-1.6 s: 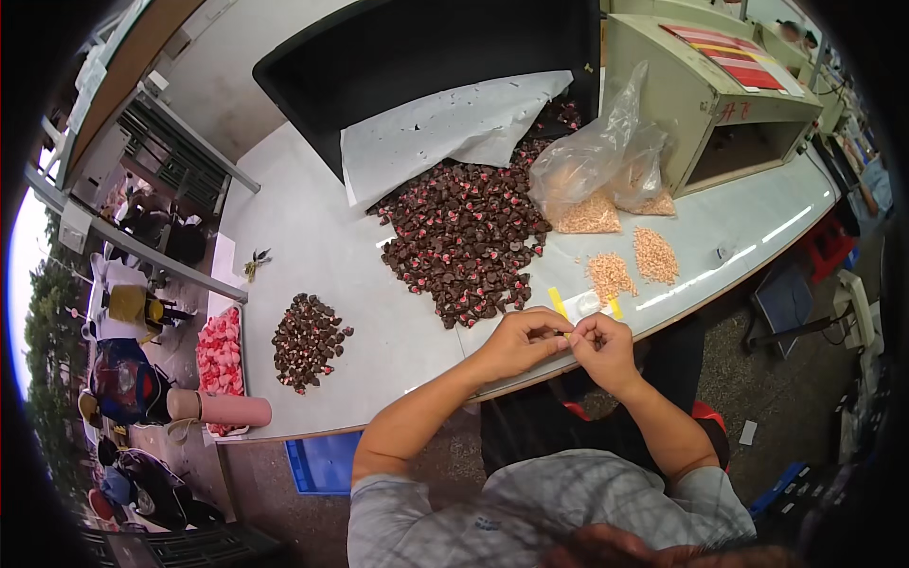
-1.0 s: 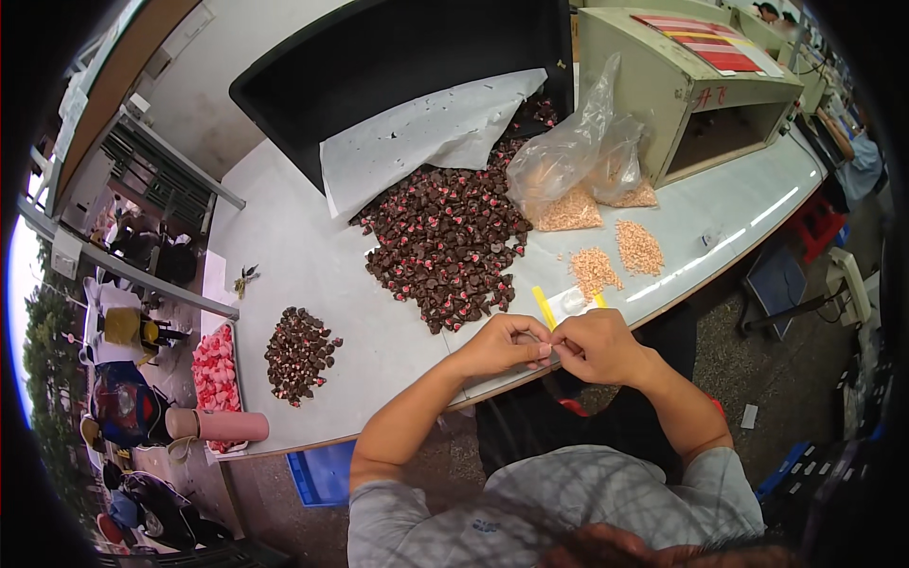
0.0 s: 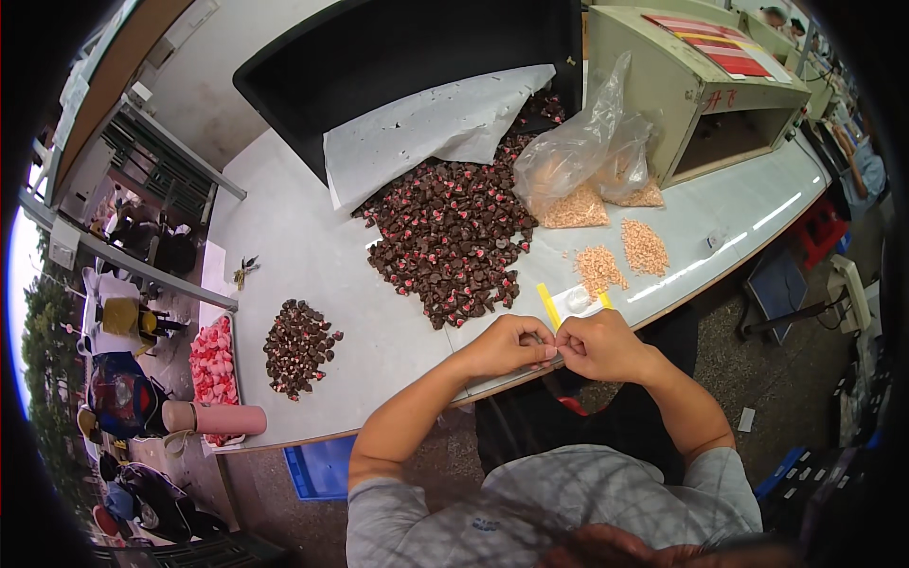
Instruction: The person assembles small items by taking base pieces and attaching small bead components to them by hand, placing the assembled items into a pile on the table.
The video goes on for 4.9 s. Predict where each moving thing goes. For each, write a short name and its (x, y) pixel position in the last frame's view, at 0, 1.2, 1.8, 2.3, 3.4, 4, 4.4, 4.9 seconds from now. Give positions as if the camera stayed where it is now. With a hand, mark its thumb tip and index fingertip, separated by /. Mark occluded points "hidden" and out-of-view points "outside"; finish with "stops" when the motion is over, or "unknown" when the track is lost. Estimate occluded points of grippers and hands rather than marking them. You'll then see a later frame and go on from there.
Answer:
small dark brown and pink base piece: (554, 346) (552, 332) (548, 325) (546, 327) (542, 328) (546, 340) (544, 333) (547, 340)
left hand: (553, 351)/(552, 349) (550, 335)/(556, 325) (543, 326)/(550, 317) (541, 326)/(547, 318) (537, 329)/(544, 320) (541, 337)/(548, 331) (542, 331)/(546, 332) (545, 342)/(546, 342)
right hand: (565, 348)/(566, 343) (593, 294)/(597, 291) (563, 326)/(566, 322) (554, 333)/(559, 328) (644, 277)/(645, 271) (582, 319)/(585, 316) (554, 329)/(557, 327) (556, 341)/(559, 335)

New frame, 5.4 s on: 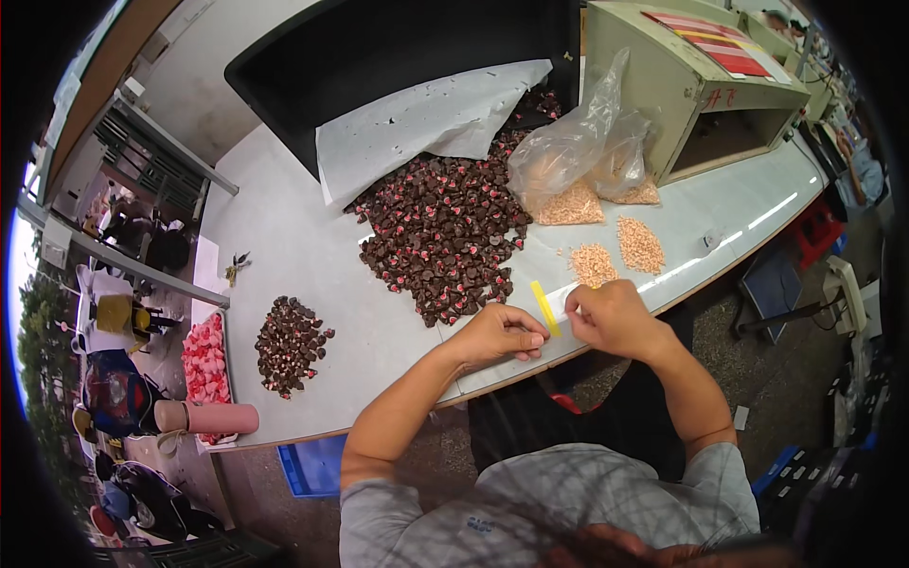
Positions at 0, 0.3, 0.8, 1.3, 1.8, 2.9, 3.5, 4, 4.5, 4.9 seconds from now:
left hand: (542, 339)/(546, 336) (543, 339)/(549, 332) (543, 332)/(551, 325) (538, 327)/(548, 321) (537, 328)/(546, 322) (405, 282)/(394, 264) (381, 351)/(365, 336) stops
right hand: (574, 315)/(577, 312) (588, 291)/(593, 287) (587, 291)/(592, 288) (556, 329)/(556, 321) (550, 323)/(556, 314) (627, 268)/(634, 271) (626, 269)/(629, 272) (616, 262)/(618, 264) (614, 255)/(615, 257) (620, 252)/(619, 258)

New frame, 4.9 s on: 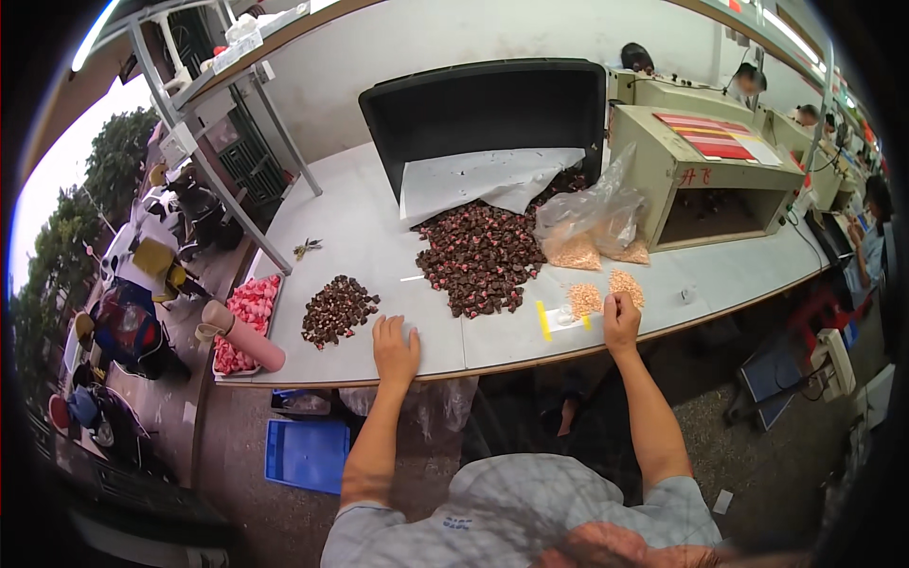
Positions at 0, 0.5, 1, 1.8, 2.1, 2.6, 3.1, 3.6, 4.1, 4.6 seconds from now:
left hand: (412, 332)/(401, 317) (400, 324)/(391, 310) (321, 343)/(235, 267) (284, 389)/(206, 315) (285, 433)/(195, 379) (284, 431)/(205, 369) (244, 451)/(162, 396) (270, 435)/(214, 364) (269, 432)/(219, 379) (294, 432)/(261, 371)
right hand: (611, 295)/(610, 301) (623, 297)/(620, 302) (717, 389)/(753, 228) (729, 385)/(756, 225) (749, 341)/(759, 166) (771, 352)/(778, 182) (762, 407)/(819, 251) (768, 465)/(827, 327) (761, 457)/(829, 335) (772, 477)/(829, 373)

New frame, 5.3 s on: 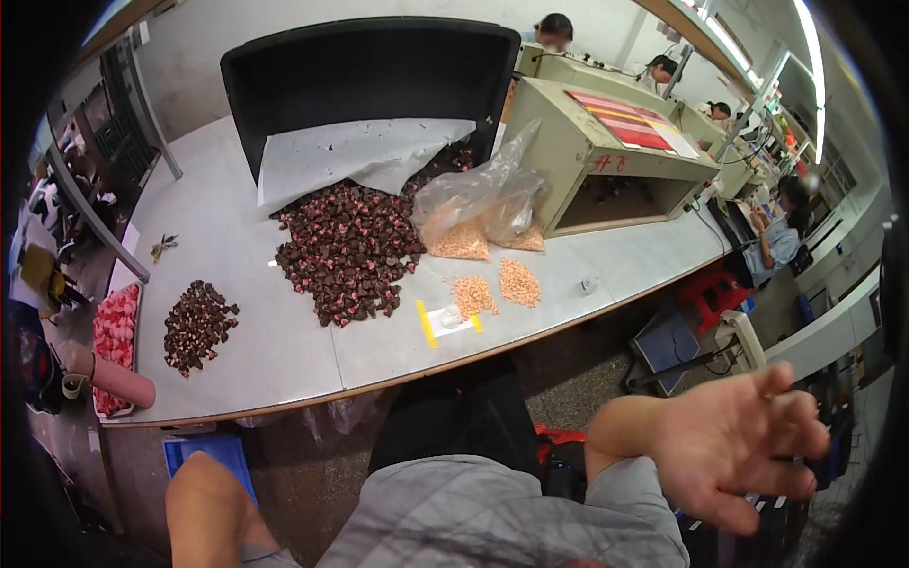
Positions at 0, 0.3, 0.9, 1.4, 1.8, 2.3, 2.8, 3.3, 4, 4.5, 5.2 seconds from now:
small dark brown and pink base piece: hidden hidden hidden hidden hidden (364, 314) (375, 331) (414, 343) (407, 350) (411, 362) (420, 366)
right hand: (733, 525)/(800, 463) (588, 304)/(595, 276) (525, 301)/(526, 299) (526, 305)/(528, 305) (523, 301)/(524, 300) (512, 320)/(513, 314) (508, 322)/(507, 316) (503, 324)/(507, 323) (498, 324)/(505, 322) (418, 358)/(423, 350) (424, 368)/(430, 361)

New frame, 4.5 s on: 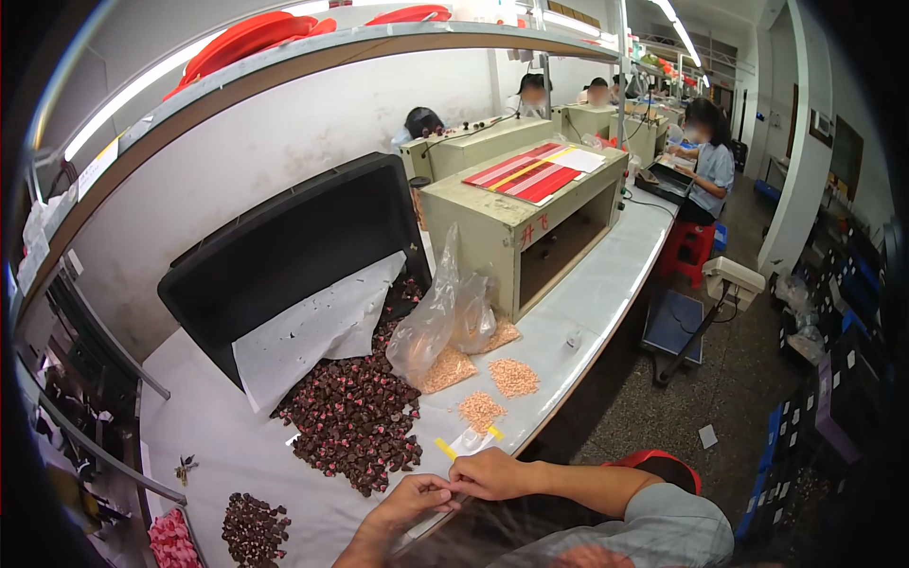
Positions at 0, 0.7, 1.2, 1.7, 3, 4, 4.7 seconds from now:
small dark brown and pink base piece: (453, 493) (463, 492) (465, 492) (461, 483) (449, 472) (447, 475) (441, 476)
left hand: (447, 491)/(454, 489) (460, 490)/(466, 491) (461, 493)/(466, 494) (457, 486)/(463, 480) (445, 472)/(454, 465) (443, 474)/(449, 466) (438, 477)/(442, 469)
right hand: (457, 489)/(458, 480) (467, 493)/(468, 485) (469, 493)/(469, 487) (482, 451)/(482, 447) (458, 467)/(459, 464) (452, 473)/(455, 469) (535, 388)/(537, 386)

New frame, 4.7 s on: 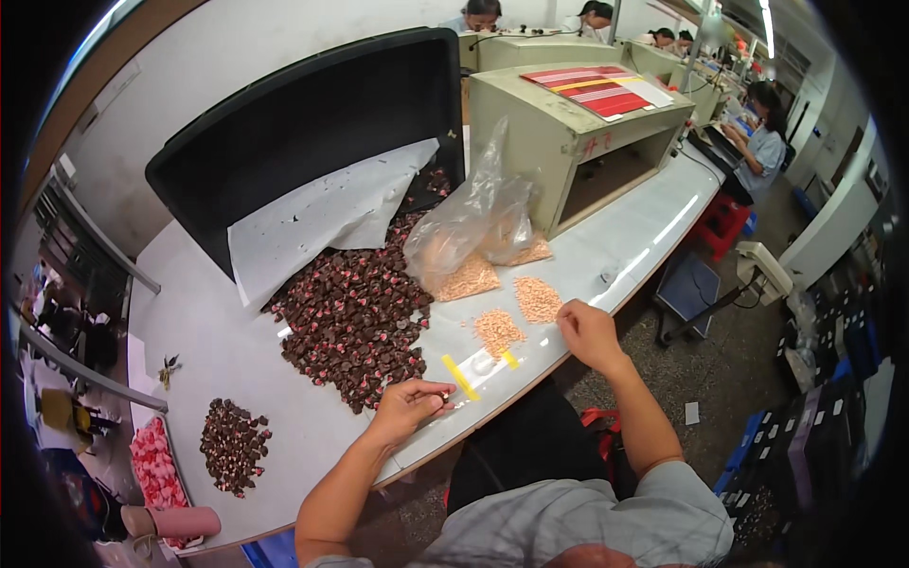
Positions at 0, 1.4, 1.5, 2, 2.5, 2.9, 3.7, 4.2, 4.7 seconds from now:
small dark brown and pink base piece: (445, 396) (457, 401) (458, 402) (462, 404) (463, 409) (464, 405) (463, 398) (458, 399) (457, 402)
left hand: (441, 397)/(446, 388) (455, 403)/(461, 399) (455, 402)/(461, 398) (457, 402)/(461, 402) (459, 409)/(463, 411) (459, 406)/(467, 401) (456, 399)/(466, 390) stops
right hand: (563, 317)/(565, 315) (462, 397)/(457, 384) (461, 399)/(456, 387) (472, 399)/(469, 392) (470, 409)/(470, 403) (491, 371)/(492, 367) (497, 357)/(502, 357) (465, 395)/(468, 391) (458, 394)/(464, 379)

